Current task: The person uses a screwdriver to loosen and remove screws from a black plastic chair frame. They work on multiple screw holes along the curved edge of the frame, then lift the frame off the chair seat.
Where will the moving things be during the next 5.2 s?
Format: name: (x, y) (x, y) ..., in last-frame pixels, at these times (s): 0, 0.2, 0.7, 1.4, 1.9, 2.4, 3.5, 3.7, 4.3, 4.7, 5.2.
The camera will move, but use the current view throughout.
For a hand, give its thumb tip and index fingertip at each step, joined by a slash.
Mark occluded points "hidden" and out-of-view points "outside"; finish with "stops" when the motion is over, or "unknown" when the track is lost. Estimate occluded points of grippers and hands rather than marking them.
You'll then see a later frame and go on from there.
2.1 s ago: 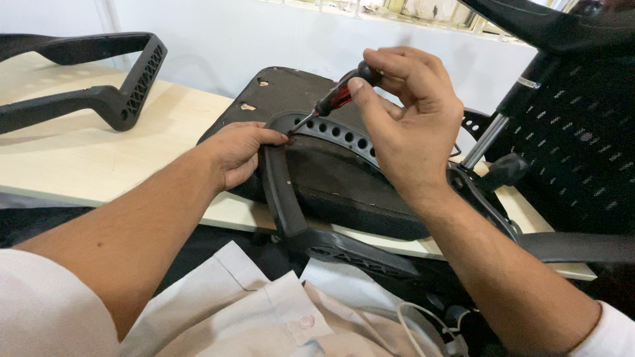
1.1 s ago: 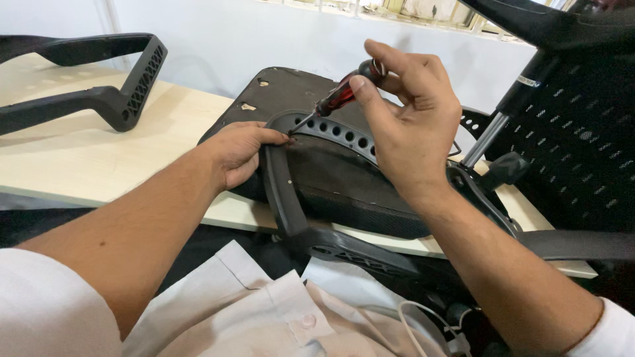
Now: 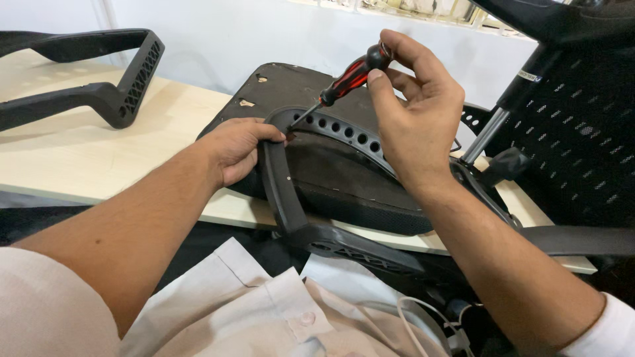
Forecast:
red and black screwdriver: (343, 84) (340, 90) (339, 90) (338, 90) (340, 87) (337, 89) (323, 77) (323, 92) (331, 83) (331, 85) (320, 90)
black plastic armrest frame with round holes: (359, 139) (359, 139) (359, 139) (359, 140) (357, 141) (358, 139) (338, 132) (346, 134) (345, 134) (344, 134) (335, 130)
right hand: (372, 72)/(379, 39) (367, 77)/(378, 47) (363, 77)/(377, 42) (365, 78)/(371, 42) (364, 77)/(372, 35) (360, 77)/(371, 38) (339, 69)/(348, 17) (337, 75)/(351, 37) (351, 75)/(368, 31) (354, 75)/(365, 33) (337, 81)/(347, 39)

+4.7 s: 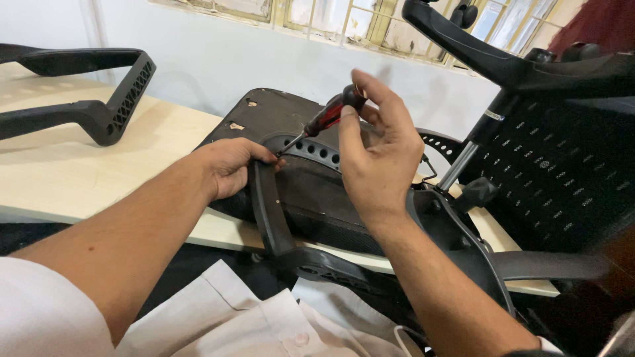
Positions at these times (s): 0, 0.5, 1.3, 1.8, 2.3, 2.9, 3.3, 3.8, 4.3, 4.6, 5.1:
red and black screwdriver: (323, 118) (313, 122) (373, 130) (362, 194) (358, 200) (380, 166) (393, 162) (409, 158) (423, 155) (370, 149) (391, 169)
black plastic armrest frame with round holes: (332, 159) (324, 155) (357, 173) (319, 148) (318, 147) (356, 175) (358, 175) (358, 176) (357, 174) (355, 172) (347, 167)
left hand: (271, 155)/(280, 156) (273, 155)/(278, 156) (272, 156)/(273, 150) (282, 187)/(289, 179) (305, 163)/(298, 169) (319, 138)/(311, 149) (276, 161)/(274, 134) (278, 155)/(269, 154) (276, 144)/(263, 157) (273, 140)/(271, 155) (261, 124)/(260, 139)
right hand: (344, 111)/(355, 75) (329, 115)/(339, 81) (396, 106)/(412, 82) (325, 166)/(333, 159) (315, 175)/(320, 172) (340, 144)/(344, 142) (454, 201)/(457, 198) (448, 207)/(448, 203) (385, 148)/(390, 147) (354, 165)/(354, 159) (371, 189)/(377, 179)

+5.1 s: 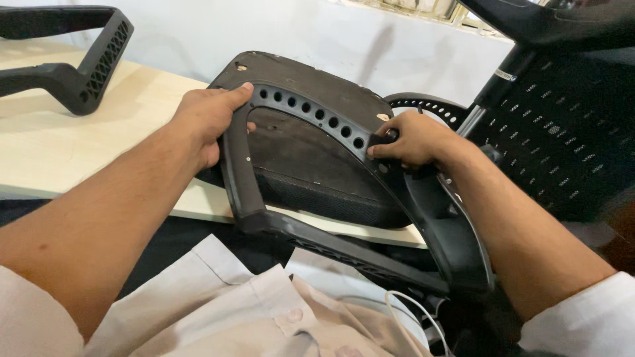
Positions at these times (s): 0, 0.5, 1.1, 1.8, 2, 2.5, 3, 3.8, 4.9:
red and black screwdriver: (393, 136) hidden hidden (417, 98) (433, 101) (409, 128) (395, 128) (430, 144) (378, 111)
black plastic armrest frame with round holes: (346, 134) (326, 109) (337, 140) (337, 130) (304, 109) (266, 103) (236, 111) (183, 120) (184, 125)
left hand: (250, 84)/(251, 102) (253, 63)/(249, 85) (230, 118)/(209, 147) (233, 146)/(249, 167) (216, 141)/(235, 160) (260, 213)/(244, 265) (339, 188)/(307, 210) (312, 179)/(317, 159) (313, 171)/(314, 157)
right hand: (372, 158)/(378, 147) (323, 113)/(335, 115) (328, 122)/(339, 127) (378, 90)/(383, 89) (392, 97)/(400, 97) (392, 138)/(389, 118) (376, 138)/(376, 116) (382, 102)/(386, 104) (379, 95)/(410, 50)

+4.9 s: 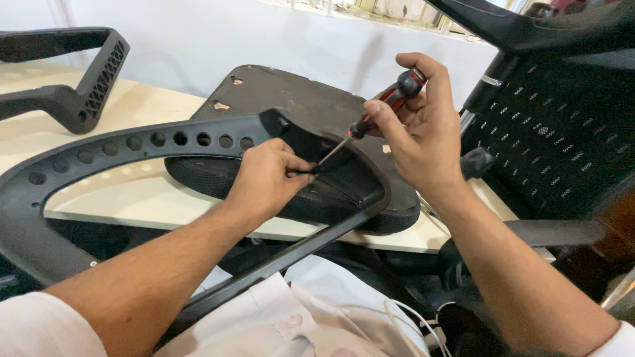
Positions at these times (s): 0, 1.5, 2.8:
red and black screwdriver: (371, 119) (344, 120) (363, 120)
right hand: (371, 104)/(399, 61) (344, 124)/(340, 78) (378, 101)/(386, 65)

